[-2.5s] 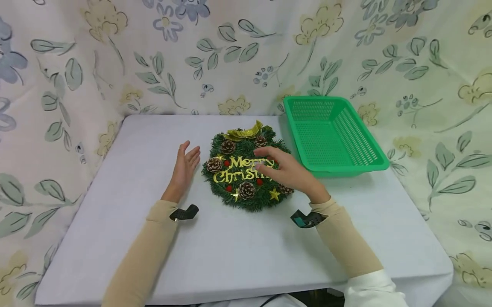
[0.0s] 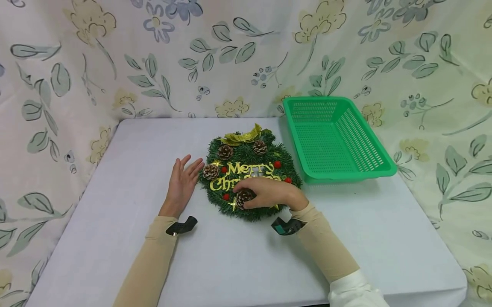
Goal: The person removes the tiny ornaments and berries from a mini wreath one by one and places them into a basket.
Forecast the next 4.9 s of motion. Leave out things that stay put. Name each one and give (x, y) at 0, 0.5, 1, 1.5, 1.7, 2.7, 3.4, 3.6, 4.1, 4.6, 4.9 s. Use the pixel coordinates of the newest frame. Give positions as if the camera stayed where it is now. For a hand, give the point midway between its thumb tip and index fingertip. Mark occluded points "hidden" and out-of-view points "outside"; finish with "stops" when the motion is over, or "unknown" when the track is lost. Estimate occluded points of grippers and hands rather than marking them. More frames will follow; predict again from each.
small brown pine cone: (245, 199) (245, 196) (245, 194) (246, 190) (248, 187) (253, 177) (260, 166) (262, 162) (273, 151) (280, 142) (286, 135)
right hand: (237, 200) (236, 198) (236, 195) (239, 191) (240, 188) (247, 177) (256, 164) (260, 160) (271, 150) (278, 140) (283, 132)

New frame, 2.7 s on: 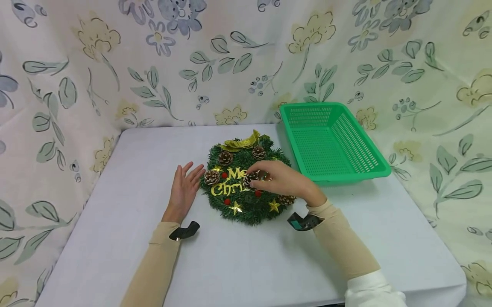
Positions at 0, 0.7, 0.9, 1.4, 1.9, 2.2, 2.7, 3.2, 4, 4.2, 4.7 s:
small brown pine cone: (253, 180) (259, 169) (261, 166) (271, 155) (278, 146) (283, 139) (291, 130) (297, 125) (307, 120) stops
right hand: (247, 180) (255, 167) (259, 164) (269, 154) (276, 144) (280, 136) (289, 126) (297, 119) (305, 114) stops

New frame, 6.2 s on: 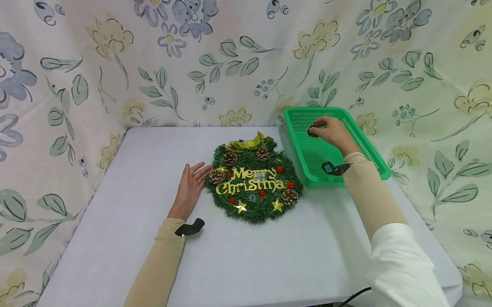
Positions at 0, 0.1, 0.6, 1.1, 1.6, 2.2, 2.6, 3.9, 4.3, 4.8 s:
small brown pine cone: (314, 130) (314, 130) (313, 133) (313, 135) (314, 138) (312, 140) (312, 143) (309, 149) stops
right hand: (312, 125) (312, 125) (311, 128) (311, 130) (312, 134) (311, 136) (311, 139) (308, 144) stops

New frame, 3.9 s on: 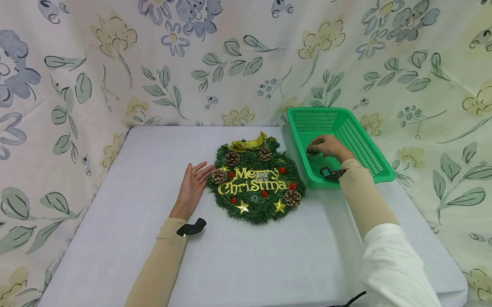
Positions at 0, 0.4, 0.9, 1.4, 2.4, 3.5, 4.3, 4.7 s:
right hand: (311, 145) (311, 146) (310, 147) (309, 145) (308, 132) (298, 138) (293, 151) (292, 159)

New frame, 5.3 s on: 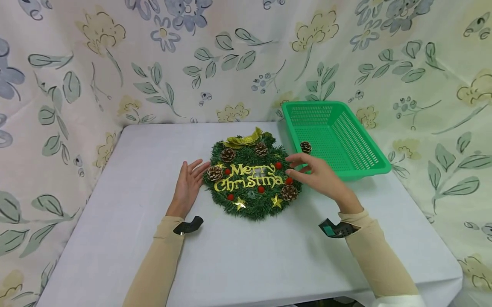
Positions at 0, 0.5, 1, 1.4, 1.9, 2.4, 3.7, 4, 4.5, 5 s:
right hand: (286, 167) (287, 178) (287, 185) (287, 188) stops

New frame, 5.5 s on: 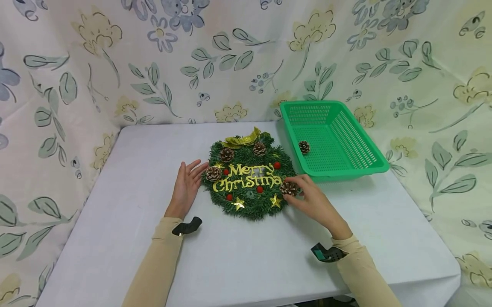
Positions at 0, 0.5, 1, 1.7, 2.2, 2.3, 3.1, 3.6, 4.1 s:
small brown pine cone: (289, 188) (287, 184) (284, 178) (278, 166) (272, 159) (273, 158) (281, 145) (290, 135) (296, 129)
right hand: (284, 189) (282, 185) (279, 179) (274, 167) (270, 160) (269, 159) (277, 145) (287, 134) (293, 128)

